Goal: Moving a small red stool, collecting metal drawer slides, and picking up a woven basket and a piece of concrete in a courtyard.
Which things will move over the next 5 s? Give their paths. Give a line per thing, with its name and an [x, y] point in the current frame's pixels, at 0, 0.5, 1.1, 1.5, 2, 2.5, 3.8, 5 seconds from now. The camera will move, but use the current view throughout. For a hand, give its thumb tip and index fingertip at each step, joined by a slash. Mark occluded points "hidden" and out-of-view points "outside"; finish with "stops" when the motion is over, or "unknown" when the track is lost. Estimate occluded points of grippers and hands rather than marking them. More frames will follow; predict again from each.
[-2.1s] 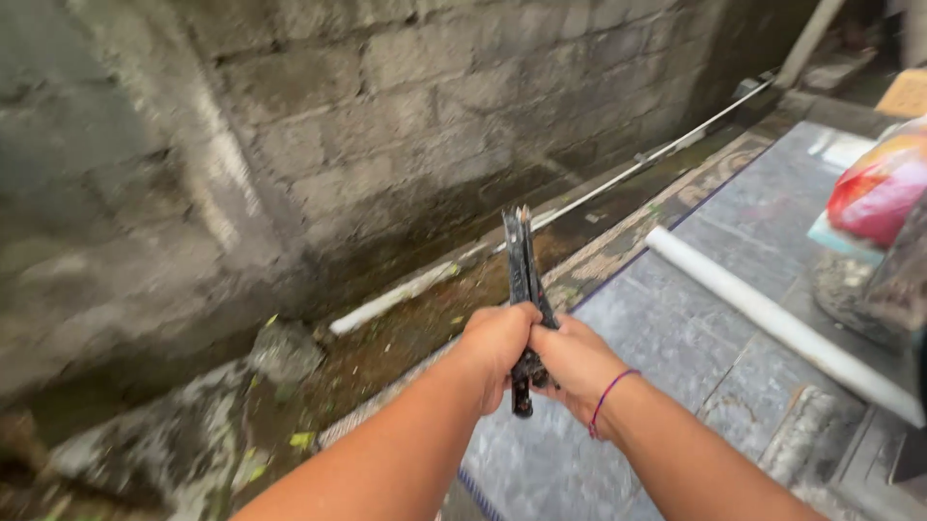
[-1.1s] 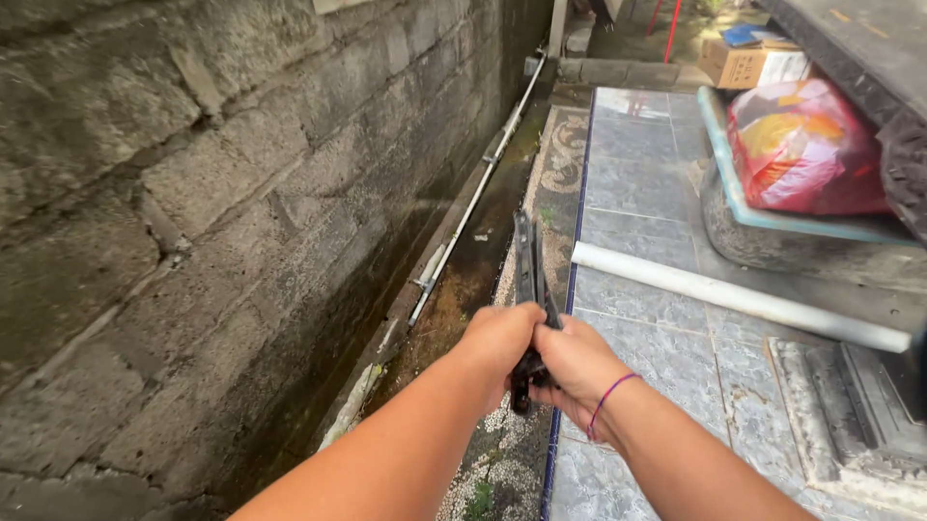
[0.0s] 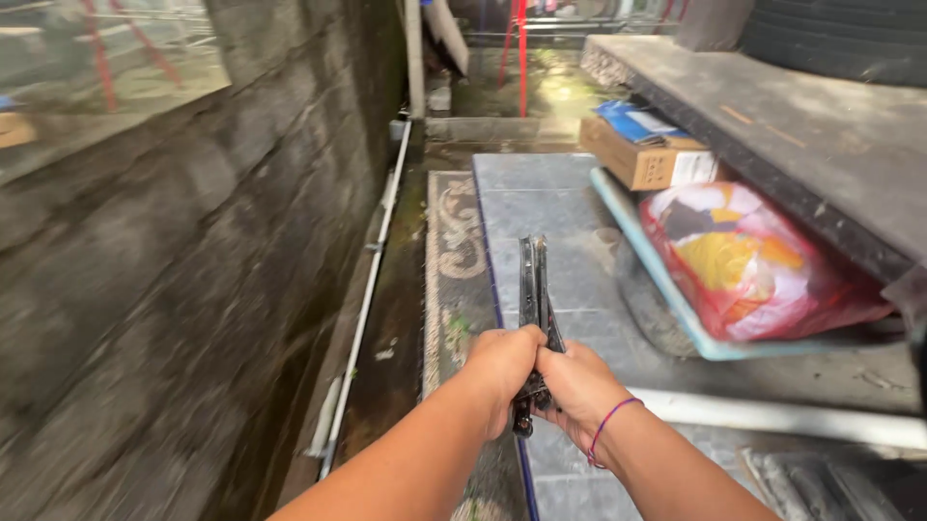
bundle of black metal drawer slides: [535, 326] [515, 217] [493, 127] [479, 96] [467, 69] [472, 44] [517, 20] [605, 31]
left hand: [541, 336]/[547, 351] [517, 220]/[524, 237] [494, 129]/[500, 141] [480, 98]/[485, 107] [468, 71]/[472, 77] [472, 42]/[476, 50] [515, 18]/[516, 24] [601, 29]/[601, 37]
right hand: [523, 347]/[512, 351] [509, 227]/[501, 233] [487, 137]/[483, 144] [474, 101]/[472, 108] [462, 75]/[460, 81] [470, 48]/[469, 54] [514, 24]/[513, 27] [599, 34]/[599, 39]

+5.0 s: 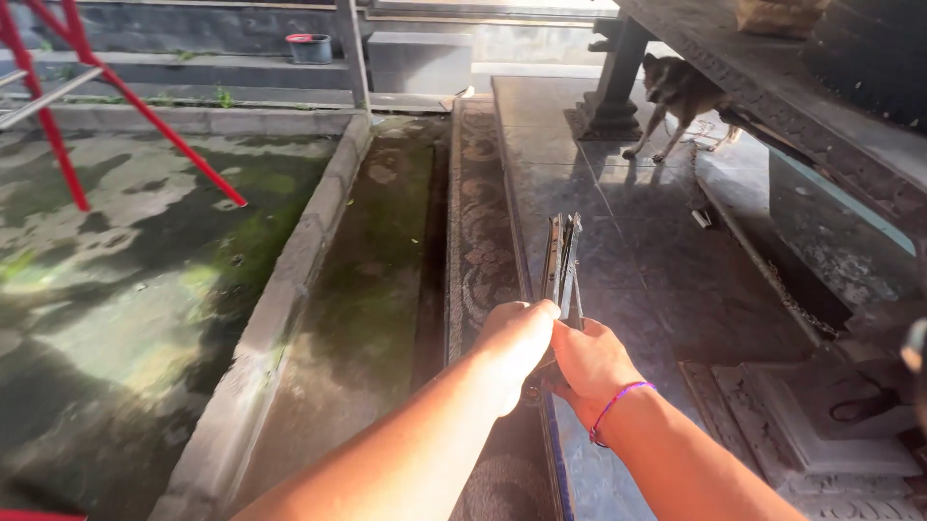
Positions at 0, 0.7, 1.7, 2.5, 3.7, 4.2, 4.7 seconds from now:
bundle of black metal drawer slides: [559, 300] [607, 167] [664, 134] [684, 145] [688, 132] [705, 134] [842, 159]
left hand: [551, 308]/[559, 323] [602, 165]/[606, 182] [657, 134]/[659, 147] [677, 141]/[681, 155] [681, 131]/[683, 131] [699, 137]/[702, 129] [699, 147]/[711, 152]
right hand: [547, 324]/[537, 326] [597, 178]/[589, 185] [651, 140]/[648, 146] [673, 152]/[667, 158] [693, 139]/[691, 140] [713, 131]/[708, 133] [850, 150]/[835, 149]

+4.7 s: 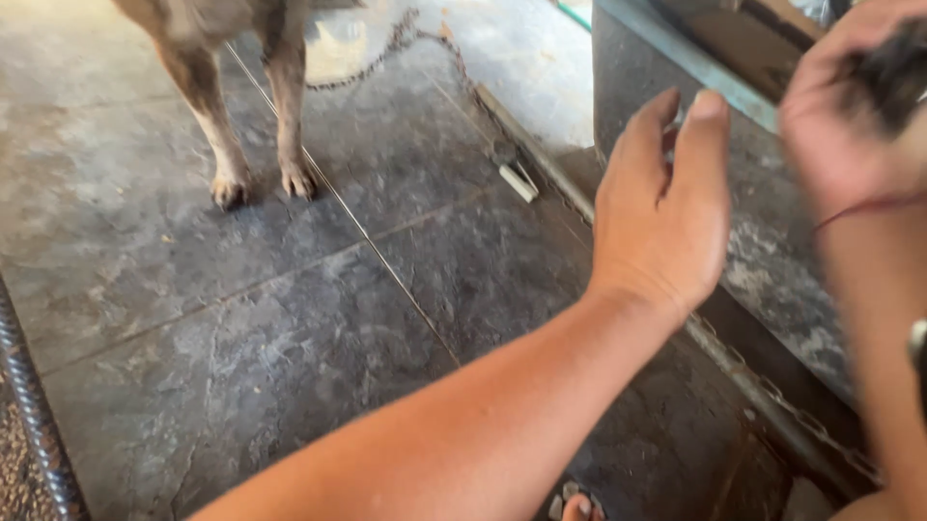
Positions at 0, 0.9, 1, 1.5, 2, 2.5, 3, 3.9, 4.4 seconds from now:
left hand: [708, 97]/[664, 93] [735, 110]/[687, 100] [709, 112]/[672, 106] [742, 19]/[663, 69] unknown
right hand: [920, 50]/[861, 44] [784, 46]/[719, 66] [805, 32]/[745, 55] [850, 99]/[824, 100] unknown

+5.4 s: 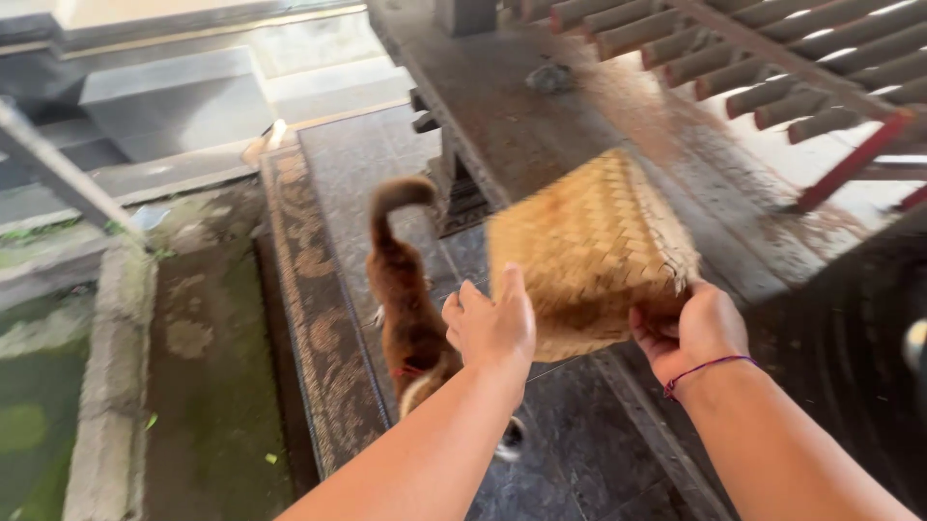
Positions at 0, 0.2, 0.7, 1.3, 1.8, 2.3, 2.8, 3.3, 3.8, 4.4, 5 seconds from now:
woven bamboo basket: [588, 258] [606, 250] outside outside outside outside hidden hidden hidden hidden hidden
left hand: [513, 266]/[462, 285] [544, 250]/[495, 280] outside/[903, 123] outside outside outside/[870, 189] [472, 226]/[478, 262] [452, 183]/[449, 207] [451, 111]/[437, 137] [465, 60]/[463, 91] [507, 56]/[496, 80]
right hand: [683, 282]/[660, 273] [722, 281]/[702, 278] outside unknown

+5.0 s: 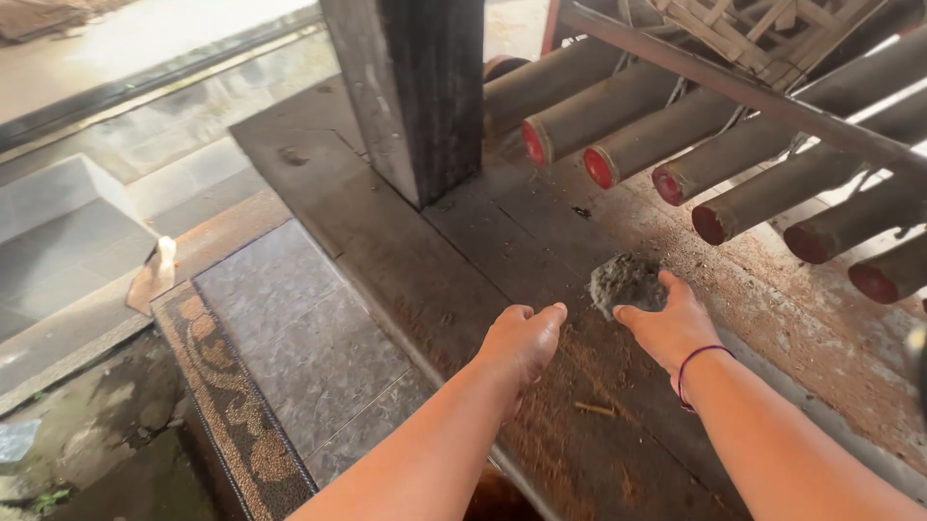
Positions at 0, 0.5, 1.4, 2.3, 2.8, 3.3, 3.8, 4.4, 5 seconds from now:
gray piece of concrete: [627, 287] [620, 284] [170, 207] [79, 30] outside outside outside outside outside
left hand: [558, 307]/[527, 313] [532, 264]/[527, 287] [164, 194]/[191, 219] [71, 25]/[84, 48] outside outside outside outside outside
right hand: [618, 310]/[667, 275] [595, 311]/[645, 256] [165, 223]/[226, 177] [102, 19]/[131, 40] outside outside outside outside outside

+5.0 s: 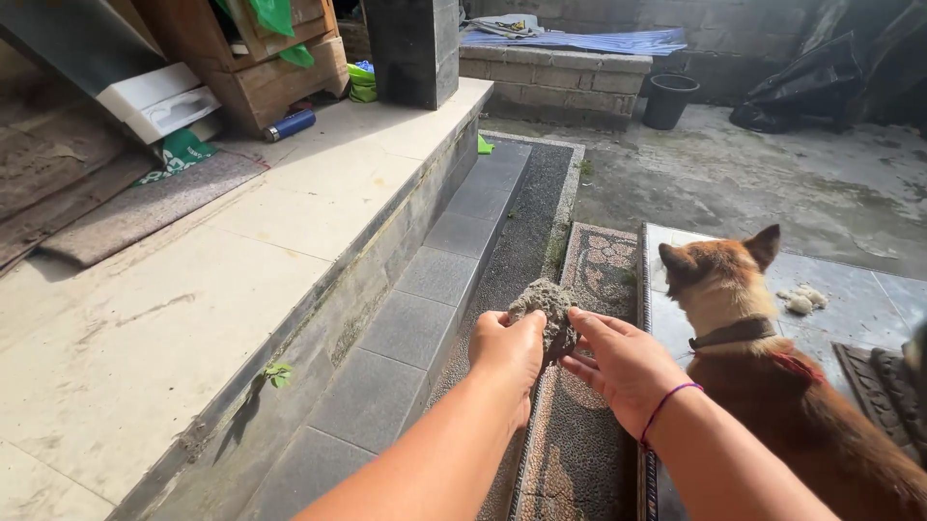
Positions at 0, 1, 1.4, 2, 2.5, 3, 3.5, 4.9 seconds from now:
gray piece of concrete: [543, 318] [535, 150] [553, 107] [571, 69] [576, 42] [573, 27] [549, 15] [462, 6]
left hand: [540, 314]/[522, 316] [532, 144]/[523, 151] [550, 101]/[543, 110] [569, 63]/[563, 71] [575, 37]/[569, 44] [572, 23]/[568, 29] [548, 12]/[544, 18] outside/[458, 7]
right hand: [578, 309]/[568, 317] [551, 148]/[547, 156] [566, 103]/[563, 111] [582, 65]/[580, 72] [583, 38]/[582, 46] [579, 23]/[579, 30] [554, 11]/[553, 18] [462, 0]/[463, 12]

